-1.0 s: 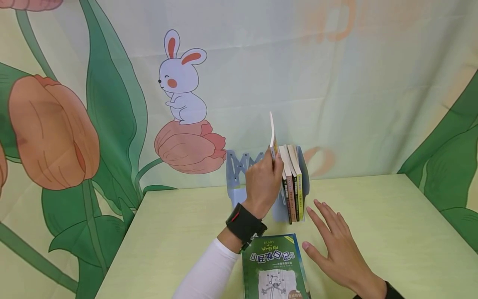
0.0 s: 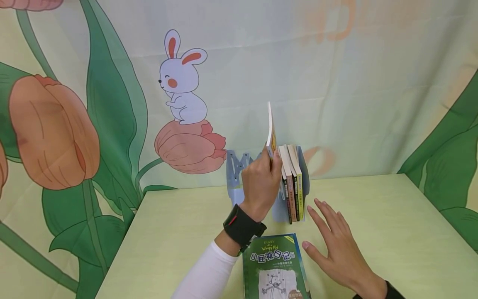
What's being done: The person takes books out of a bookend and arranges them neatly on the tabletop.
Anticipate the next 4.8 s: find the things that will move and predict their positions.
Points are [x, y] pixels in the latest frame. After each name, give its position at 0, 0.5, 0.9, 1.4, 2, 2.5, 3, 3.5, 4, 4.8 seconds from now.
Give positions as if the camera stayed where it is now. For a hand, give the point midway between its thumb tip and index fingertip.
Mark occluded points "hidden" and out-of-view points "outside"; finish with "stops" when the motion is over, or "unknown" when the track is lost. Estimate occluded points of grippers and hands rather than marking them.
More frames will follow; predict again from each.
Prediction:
light blue cartoon book with red title banner: [272, 143] [267, 141] [265, 146] [261, 152] [252, 162] [249, 168] [249, 180] [249, 197] [250, 211] [263, 230]
left hand: [266, 155] [261, 156] [254, 157] [249, 160] [239, 166] [234, 171] [231, 178] [231, 188] [228, 196] [235, 205]
right hand: [294, 216] [293, 215] [294, 214] [292, 211] [291, 207] [291, 205] [290, 199] [288, 198] [287, 199] [284, 202]

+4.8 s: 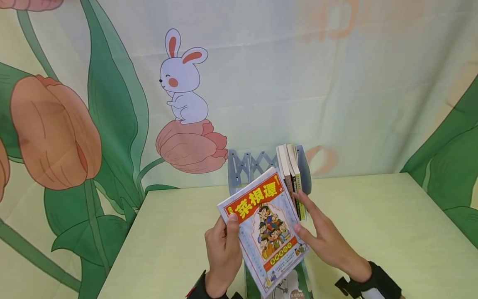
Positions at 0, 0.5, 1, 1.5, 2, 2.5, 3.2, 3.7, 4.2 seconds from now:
light blue cartoon book with red title banner: [264, 230] [271, 237] [271, 240] [274, 239] [278, 230] [280, 227] [277, 235] [276, 242] [277, 249]
left hand: [236, 205] [237, 204] [234, 201] [235, 201] [239, 207] [243, 211] [237, 214] [235, 219] [237, 224]
right hand: [285, 202] [285, 202] [284, 206] [288, 206] [295, 202] [296, 202] [291, 211] [289, 217] [290, 221]

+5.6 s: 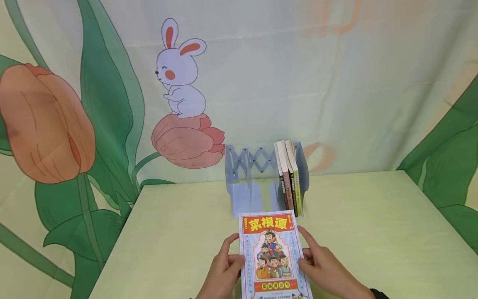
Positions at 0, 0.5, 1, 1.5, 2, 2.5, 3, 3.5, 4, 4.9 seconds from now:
light blue cartoon book with red title banner: [273, 260] [274, 262] [273, 266] [272, 269] stops
left hand: [237, 232] [238, 236] [239, 240] [239, 243] [239, 244] [239, 245] [239, 245] [240, 246] [240, 247] [239, 243]
right hand: [284, 231] [285, 233] [284, 238] [283, 241] [283, 242] [283, 244] [283, 245] [283, 245] [282, 247] [281, 241]

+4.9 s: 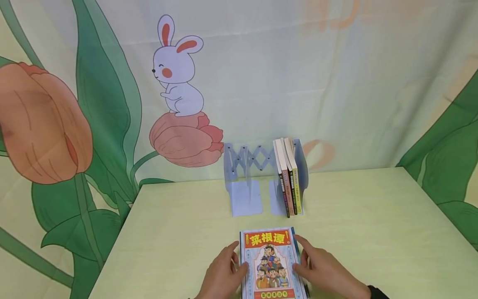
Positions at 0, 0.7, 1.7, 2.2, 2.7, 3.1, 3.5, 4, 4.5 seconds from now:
left hand: [239, 241] [249, 232] [260, 220] [264, 212] unknown
right hand: [281, 239] [280, 230] [285, 225] [289, 223] [291, 223] [292, 222] stops

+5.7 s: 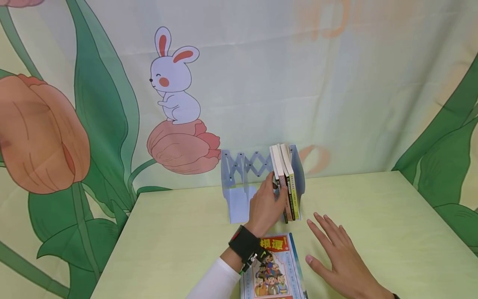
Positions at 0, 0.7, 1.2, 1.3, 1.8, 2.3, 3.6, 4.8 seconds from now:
dark green and brown book with black spine: [277, 180] [276, 181] [275, 180] [275, 180] [275, 179] [275, 177] [272, 169] [271, 161]
left hand: [269, 175] [267, 174] [267, 174] [267, 174] [267, 172] [266, 170] [265, 164] [264, 158]

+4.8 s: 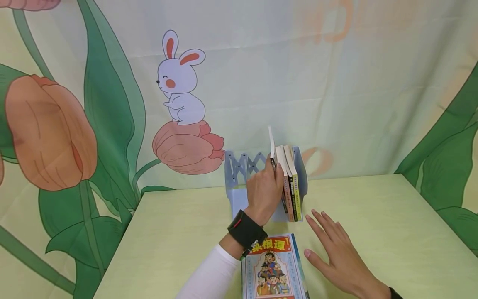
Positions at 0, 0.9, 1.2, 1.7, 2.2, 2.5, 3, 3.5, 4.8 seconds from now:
dark green and brown book with black spine: [274, 162] [273, 157] [272, 156] [270, 154] [268, 152] [267, 152] [266, 151] [265, 152] [269, 170]
left hand: [267, 159] [266, 156] [265, 155] [265, 154] [264, 156] [263, 154] [261, 153] [256, 163] [247, 188]

